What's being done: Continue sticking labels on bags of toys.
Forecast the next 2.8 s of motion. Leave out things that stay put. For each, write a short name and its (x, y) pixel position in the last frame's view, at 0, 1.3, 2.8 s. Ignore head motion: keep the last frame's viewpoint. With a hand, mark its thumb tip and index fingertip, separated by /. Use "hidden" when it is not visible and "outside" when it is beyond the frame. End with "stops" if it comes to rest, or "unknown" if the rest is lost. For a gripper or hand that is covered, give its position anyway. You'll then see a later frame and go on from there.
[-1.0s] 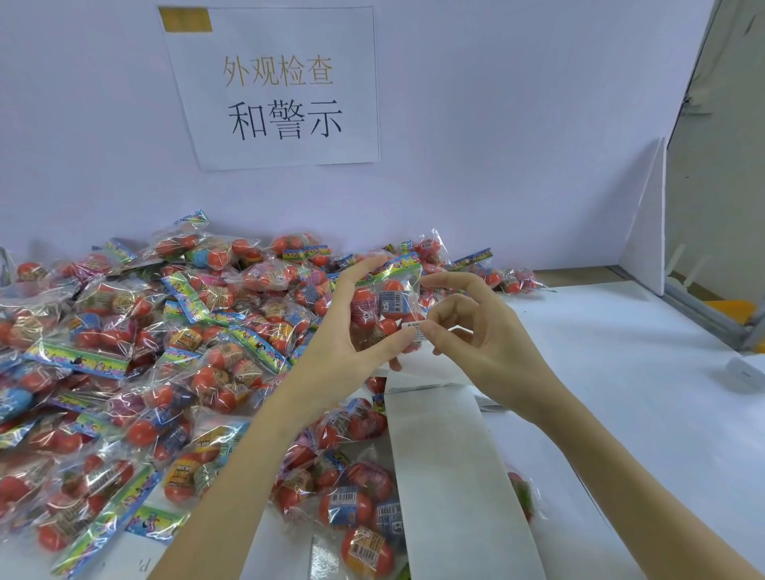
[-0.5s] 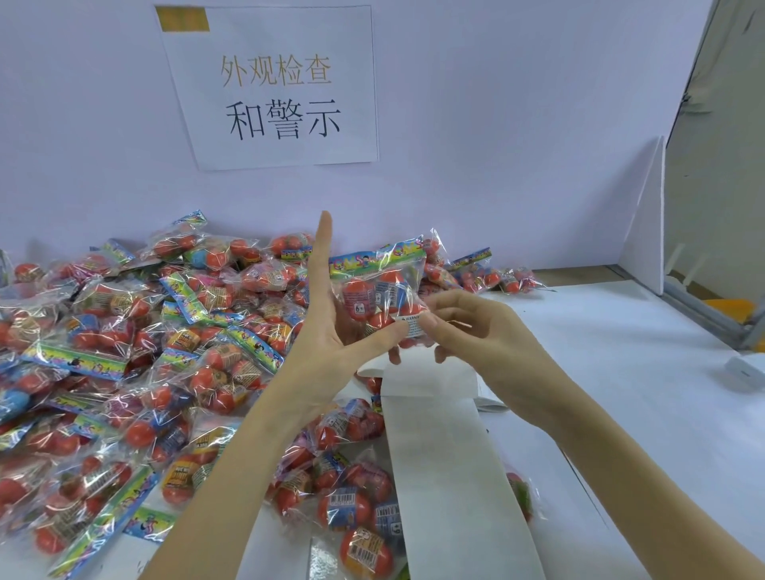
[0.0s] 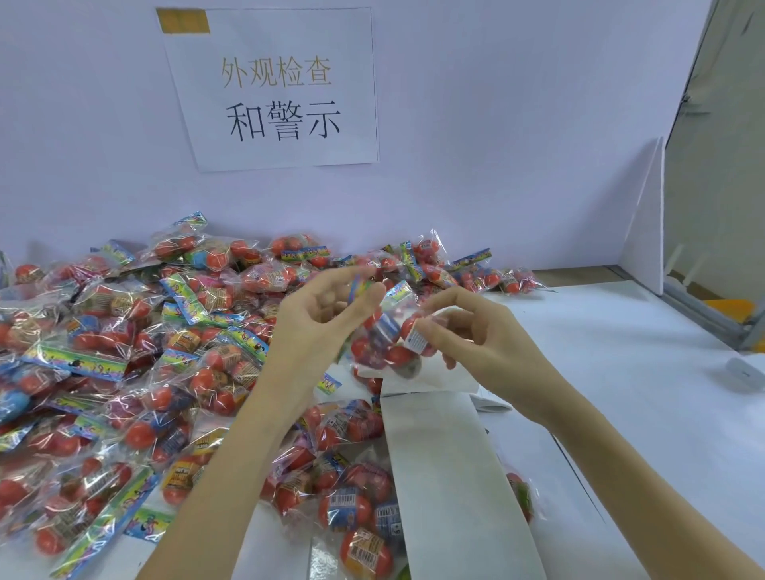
clear bag of red toy balls with colorful header: (388, 331) (388, 293) (448, 245)
left hand: (383, 287)/(377, 275) (319, 262)/(319, 275) (317, 265)/(345, 283)
right hand: (420, 321)/(419, 321) (441, 309)/(427, 278) (467, 267)/(445, 288)

